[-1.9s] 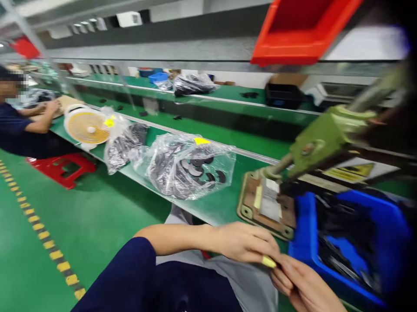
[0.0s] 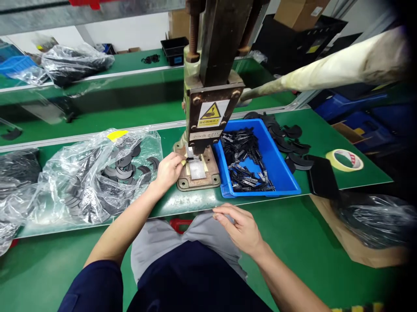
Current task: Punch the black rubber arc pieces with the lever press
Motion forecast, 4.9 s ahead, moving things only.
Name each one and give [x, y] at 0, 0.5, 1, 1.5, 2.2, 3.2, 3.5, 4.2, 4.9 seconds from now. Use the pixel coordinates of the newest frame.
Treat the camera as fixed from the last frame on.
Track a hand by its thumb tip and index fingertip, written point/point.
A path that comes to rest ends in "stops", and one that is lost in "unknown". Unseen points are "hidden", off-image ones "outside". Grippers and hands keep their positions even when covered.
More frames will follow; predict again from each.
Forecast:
tape-wrapped press lever: [326, 71] [348, 68] [295, 124] [264, 157] [264, 154] [263, 154] [263, 154] [263, 151] [265, 155]
black rubber arc piece: [154, 163] [154, 163] [154, 163] [155, 163] [166, 168] [183, 162] [184, 162] [181, 161] [185, 162]
left hand: [182, 161]/[186, 161] [183, 165]/[192, 160] [183, 166]/[192, 162] [148, 164]/[155, 158] [162, 164]/[165, 162] [194, 160]/[185, 154] [195, 160]/[183, 156] [190, 163]/[184, 155] [164, 156]/[163, 151]
right hand: [218, 216]/[212, 213] [359, 166]/[388, 93] unknown

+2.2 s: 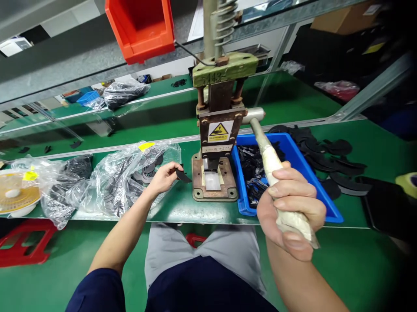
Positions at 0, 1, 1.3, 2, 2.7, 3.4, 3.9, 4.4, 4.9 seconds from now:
tape-wrapped press lever: [275, 169] [279, 167] [280, 166] [283, 163] [273, 171] [270, 173] [272, 170] [277, 168] [287, 165]
black rubber arc piece: [183, 176] [200, 172] stops
black rubber arc piece: hidden hidden hidden hidden hidden [170, 175] [177, 166] [202, 167] [204, 166]
left hand: [180, 172]/[182, 171] [210, 171]/[202, 165] [210, 171]/[200, 167] [206, 173]/[200, 166] [182, 165]/[182, 161] [166, 178]/[164, 176] [183, 172]/[177, 169] [209, 171]/[203, 167] [206, 171]/[202, 165]
right hand: [292, 230]/[277, 210] [290, 230]/[281, 209] [292, 230]/[282, 210] [290, 234]/[282, 211] [287, 231]/[280, 216] [287, 230]/[276, 212] [281, 228]/[277, 210] [282, 230]/[280, 208] [290, 230]/[283, 210]

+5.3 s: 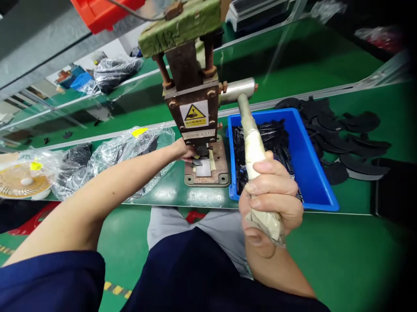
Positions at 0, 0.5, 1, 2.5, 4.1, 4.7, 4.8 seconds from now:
tape-wrapped press lever: [256, 158] [252, 162] [240, 163] hidden hidden hidden hidden
black rubber arc piece: [195, 158] [197, 155] hidden [178, 204] hidden [106, 128] [106, 128]
black rubber arc piece: [195, 152] [197, 152] hidden [183, 202] hidden [106, 128] [106, 128]
right hand: [250, 230]/[249, 211] [248, 232]/[249, 209] [243, 227]/[244, 209] [176, 209]/[180, 214] [182, 202]/[182, 203] [245, 182]/[245, 168] [246, 187]/[243, 173]

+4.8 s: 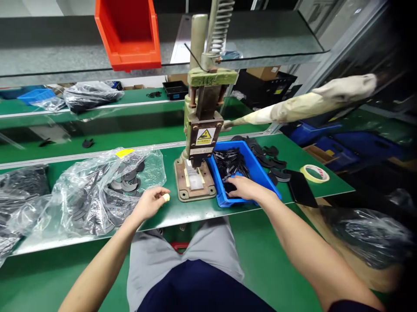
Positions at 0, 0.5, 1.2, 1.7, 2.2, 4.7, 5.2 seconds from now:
small black plastic clip: hidden [231, 182] [236, 178] [204, 221] [202, 221] [191, 175] [194, 174]
left hand: [169, 197]/[170, 194] [184, 204]/[184, 202] [195, 211]/[195, 208] [199, 221]/[201, 221] [198, 225]/[198, 221] [183, 180]/[192, 175] [129, 186]/[122, 190]
right hand: [231, 194]/[225, 184] [234, 184]/[230, 180] [233, 180]/[238, 181] [207, 220]/[208, 221] [205, 224]/[204, 221] unknown

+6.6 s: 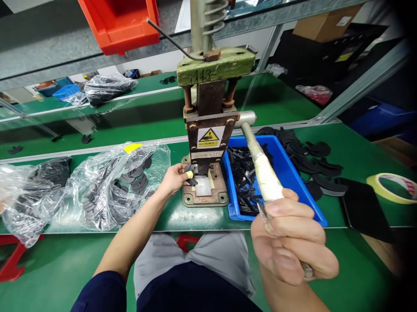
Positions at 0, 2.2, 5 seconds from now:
black rubber arc piece: [191, 176] [181, 182] [193, 180]
black rubber arc piece: hidden [145, 185] [192, 175]
left hand: [198, 175]/[190, 171] [142, 192]/[146, 186] [194, 177]/[189, 174]
right hand: [287, 247]/[276, 249] [285, 252]/[290, 240] [278, 249]/[280, 246]

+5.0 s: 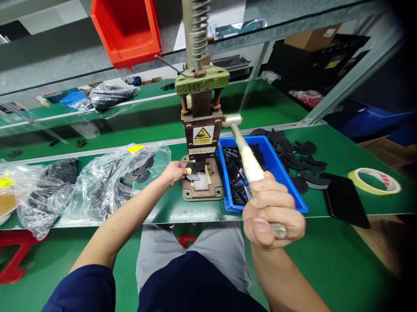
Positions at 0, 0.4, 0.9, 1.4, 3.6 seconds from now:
tape-wrapped press lever: [253, 169] [322, 96] [293, 103] [293, 103] hidden
small black plastic clip: hidden [190, 175] [176, 206] [178, 225] hidden
black rubber arc piece: [192, 175] [184, 179] [172, 204] [178, 224] [110, 136]
black rubber arc piece: [192, 172] [187, 175] [179, 200] [183, 221] [112, 137]
left hand: [193, 173]/[188, 171] [190, 176]/[183, 172] [176, 203]/[178, 200] [179, 221]/[183, 224] [116, 138]/[115, 139]
right hand: [254, 215]/[256, 215] [266, 142]/[302, 95] [179, 205]/[184, 209] [176, 229]/[181, 232] unknown

